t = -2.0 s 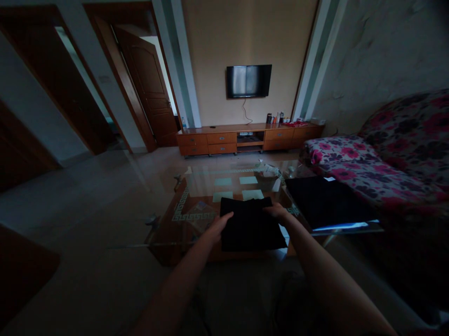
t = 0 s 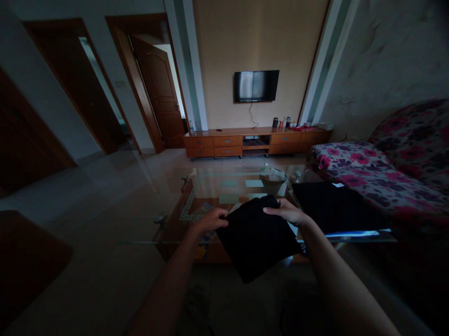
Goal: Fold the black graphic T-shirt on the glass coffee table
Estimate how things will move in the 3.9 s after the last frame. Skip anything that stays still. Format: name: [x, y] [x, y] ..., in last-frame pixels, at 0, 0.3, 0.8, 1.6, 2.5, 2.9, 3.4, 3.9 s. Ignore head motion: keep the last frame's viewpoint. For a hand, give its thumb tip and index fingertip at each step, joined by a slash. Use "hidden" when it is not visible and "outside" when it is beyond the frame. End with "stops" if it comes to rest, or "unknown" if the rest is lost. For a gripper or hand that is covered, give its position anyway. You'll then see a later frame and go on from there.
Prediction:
folded black T-shirt: [256, 236] [256, 234] [248, 250] [261, 234] [253, 217] [249, 214] [246, 201] [248, 218]
left hand: [225, 225]/[223, 223] [226, 224]/[229, 213] [244, 233]/[244, 228] [237, 235]/[234, 236] [222, 221]/[231, 208] [218, 215]/[226, 207] [223, 218]/[223, 202] [234, 227]/[232, 214]
right hand: [266, 211]/[266, 211] [268, 212]/[265, 210] [246, 228]/[241, 218] [265, 205]/[261, 203] [274, 190]/[266, 195] [266, 204]/[264, 200] [268, 198]/[269, 190] [261, 215]/[265, 212]

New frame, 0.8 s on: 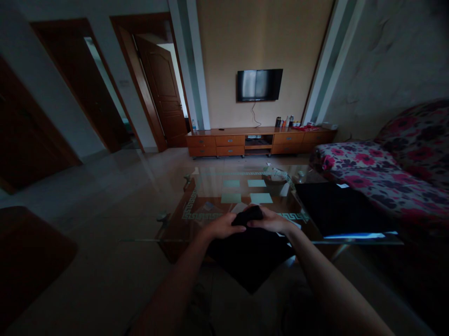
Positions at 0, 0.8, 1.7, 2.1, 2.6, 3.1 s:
folded black T-shirt: [250, 250] [264, 234] [256, 216] [251, 213] [249, 201] [250, 218]
left hand: [247, 233]/[246, 228] [240, 235]/[237, 236] [224, 220]/[233, 208] [221, 214]/[229, 206] [226, 217]/[225, 201] [237, 227]/[235, 214]
right hand: [249, 227]/[244, 218] [268, 205]/[264, 203] [278, 190]/[269, 195] [269, 204]/[267, 200] [271, 198]/[272, 190] [264, 215]/[267, 212]

